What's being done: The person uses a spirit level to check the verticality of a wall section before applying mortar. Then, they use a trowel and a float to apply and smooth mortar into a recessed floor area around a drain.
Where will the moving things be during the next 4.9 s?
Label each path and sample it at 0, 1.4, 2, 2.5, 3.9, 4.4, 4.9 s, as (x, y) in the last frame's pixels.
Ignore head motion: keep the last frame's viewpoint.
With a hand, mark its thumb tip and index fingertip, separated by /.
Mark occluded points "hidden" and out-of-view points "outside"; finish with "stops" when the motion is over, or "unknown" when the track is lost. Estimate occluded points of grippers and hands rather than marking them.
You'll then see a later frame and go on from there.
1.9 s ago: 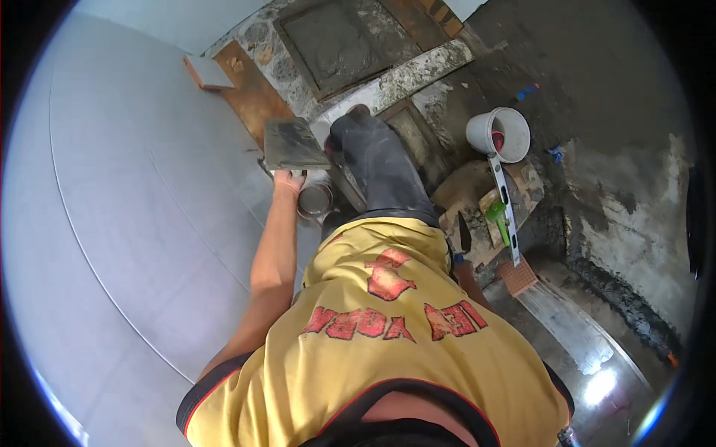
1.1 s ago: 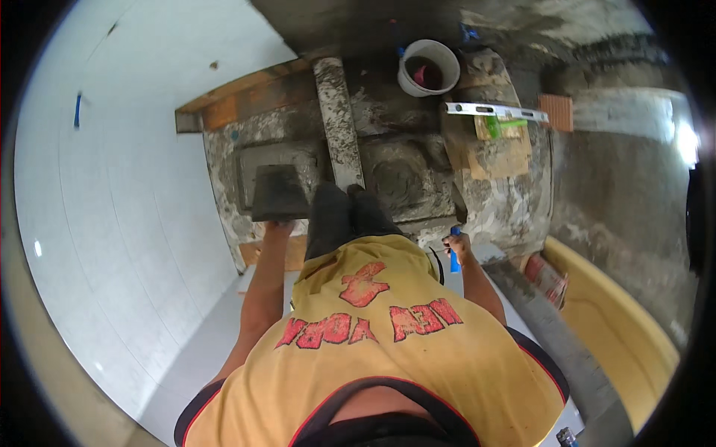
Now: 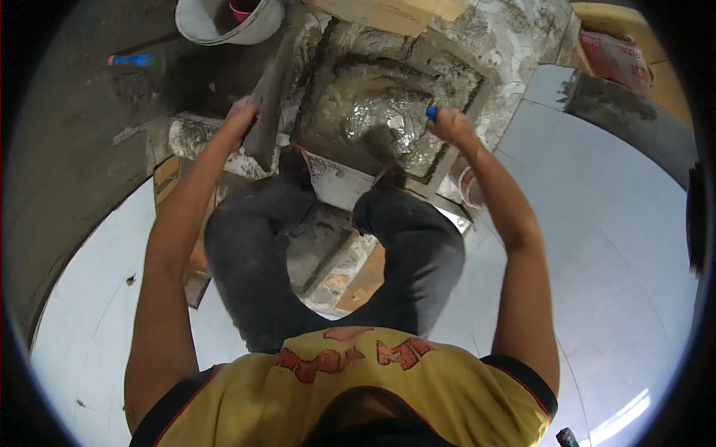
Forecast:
blue-handled pointed trowel: (425, 114) (375, 69) (395, 97) (358, 76) (347, 88) (389, 80) (393, 113)
rectangular plastering float: (267, 106) (237, 137) stops
left hand: (261, 101)/(265, 105) (175, 151)/(170, 150) (329, 210)/(333, 202) (343, 213)/(342, 205) (313, 250)/(326, 232) (323, 240)/(324, 229) (331, 232)/(332, 222)
right hand: (431, 125)/(441, 116) (386, 76)/(390, 71) (402, 105)/(407, 99) (366, 88)/(367, 81) (354, 109)/(353, 104) (392, 91)/(398, 86) (404, 120)/(405, 110)

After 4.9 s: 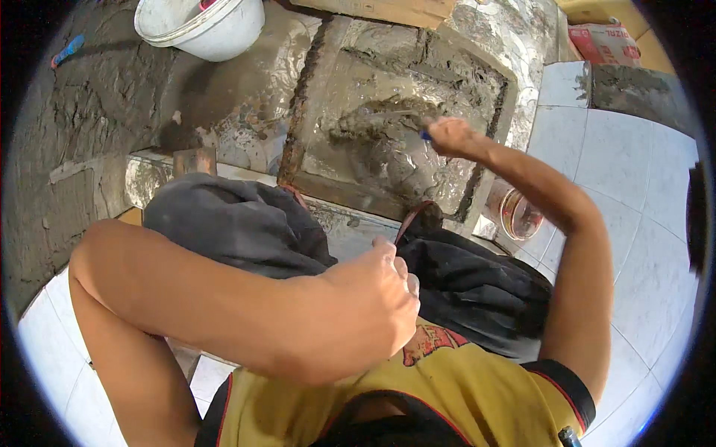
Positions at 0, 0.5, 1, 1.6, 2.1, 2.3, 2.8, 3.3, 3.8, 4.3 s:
blue-handled pointed trowel: (418, 131) (409, 112) (411, 110) (466, 142) (460, 157) (479, 140) (442, 117) (428, 74) (419, 61) (410, 86)
left hand: (379, 325)/(379, 306) (367, 281)/(371, 267) (382, 283)/(383, 269) (357, 276)/(361, 264) (359, 270)/(359, 259) (360, 275)/(360, 264) (363, 281)/(364, 267) (368, 302)/(366, 288) (374, 308)/(368, 296) (383, 310)/(375, 297)
right hand: (433, 140)/(433, 126) (411, 123)/(421, 119) (406, 114)/(421, 124) (468, 152)/(475, 138) (465, 169)/(471, 158) (470, 156)/(480, 150) (455, 132)/(460, 119) (444, 84)/(441, 69) (442, 70)/(432, 58) (428, 90)/(425, 83)

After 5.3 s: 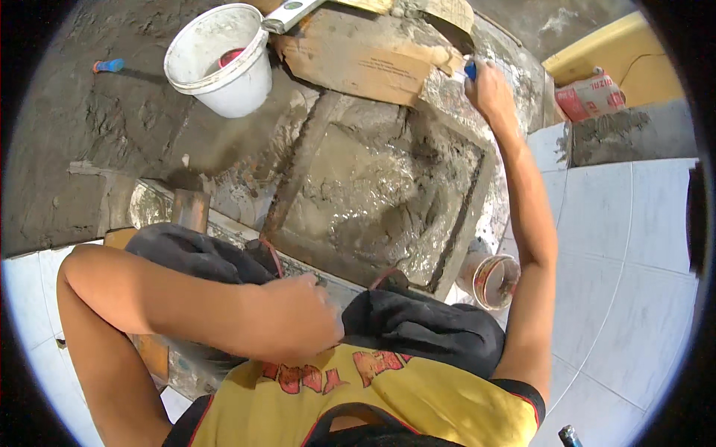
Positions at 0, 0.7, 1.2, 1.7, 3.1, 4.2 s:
blue-handled pointed trowel: (467, 65) (403, 217) (415, 209) (427, 206) (402, 149) (395, 160)
left hand: (302, 343)/(311, 328) (303, 316)/(318, 302) (310, 295)/(343, 268) (296, 258)/(336, 229) (301, 273)/(330, 243) (243, 302)/(275, 257)
right hand: (470, 78)/(474, 64) (399, 230)/(407, 233) (410, 213)/(414, 226) (423, 213)/(432, 217) (417, 158)/(414, 150) (395, 170)/(407, 164)

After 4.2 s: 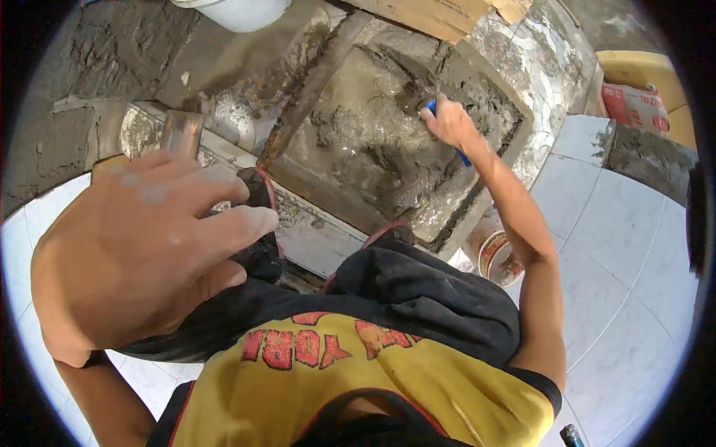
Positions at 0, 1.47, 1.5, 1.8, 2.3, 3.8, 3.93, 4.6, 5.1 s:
blue-handled pointed trowel: (426, 101) (391, 79) (393, 81) (380, 106) (440, 97) (427, 112) (421, 97) (395, 94) (397, 69)
left hand: (207, 277)/(250, 221) (211, 265)/(251, 194) (211, 263)/(251, 193) (212, 253)/(256, 183) (213, 273)/(239, 206) (268, 272)/(260, 173) (258, 261)/(245, 168) (228, 200)/(271, 139) (214, 273)/(266, 204)
right hand: (424, 112)/(439, 108) (389, 98)/(397, 96) (388, 97)/(395, 93) (389, 120)/(391, 113) (445, 113)/(457, 103) (423, 124)/(437, 120) (415, 109)/(430, 105) (390, 106)/(399, 107) (396, 84)/(400, 88)

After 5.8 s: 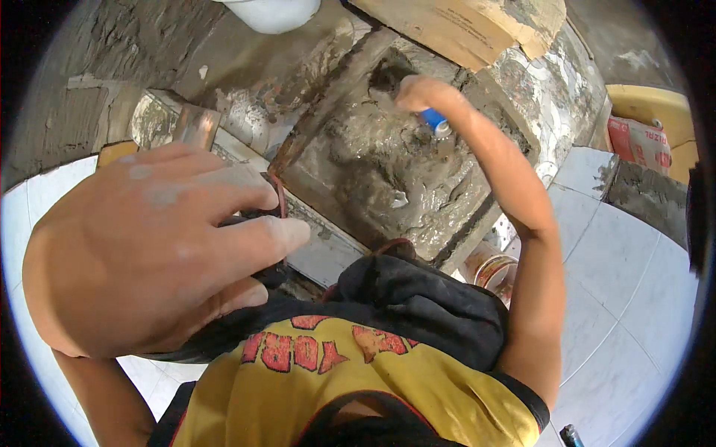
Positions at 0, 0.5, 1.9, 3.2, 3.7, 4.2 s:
blue-handled pointed trowel: (398, 85) (371, 116) (444, 141) (431, 146) (435, 101) (409, 94)
left hand: (226, 300)/(288, 236) (234, 305)/(303, 239) (244, 269)/(286, 199) (223, 235)/(255, 185) (229, 247)/(279, 187) (239, 211)/(283, 161)
right hand: (399, 106)/(404, 100) (377, 129)/(383, 126) (441, 156)/(451, 149) (428, 156)/(440, 151) (435, 110)/(450, 109) (411, 109)/(411, 105)

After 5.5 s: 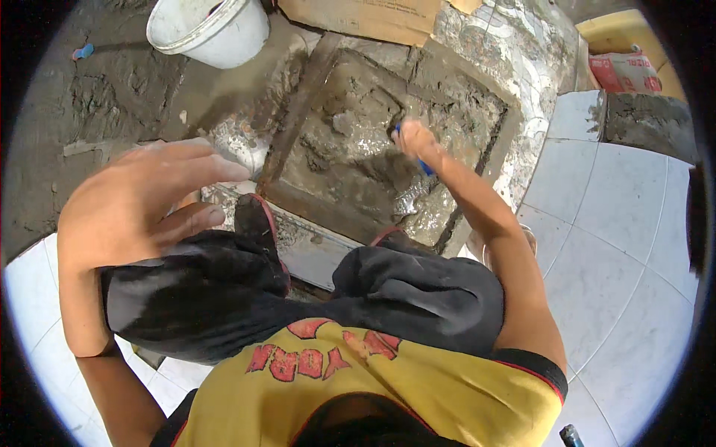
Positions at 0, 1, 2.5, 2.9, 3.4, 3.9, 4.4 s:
blue-handled pointed trowel: (396, 126) (368, 85) (340, 91) (342, 64) (371, 80) (389, 125) (373, 85)
left hand: (196, 216)/(230, 173) (187, 220)/(216, 165) (207, 309)/(229, 274) (204, 317)/(221, 277) (198, 307)/(219, 263) (172, 258)/(188, 211) (192, 251)/(205, 206)
right hand: (396, 136)/(403, 133) (374, 95)/(380, 93) (355, 108)/(360, 107) (358, 77)/(359, 74) (376, 91)/(384, 93) (396, 135)/(403, 125) (367, 90)/(381, 87)

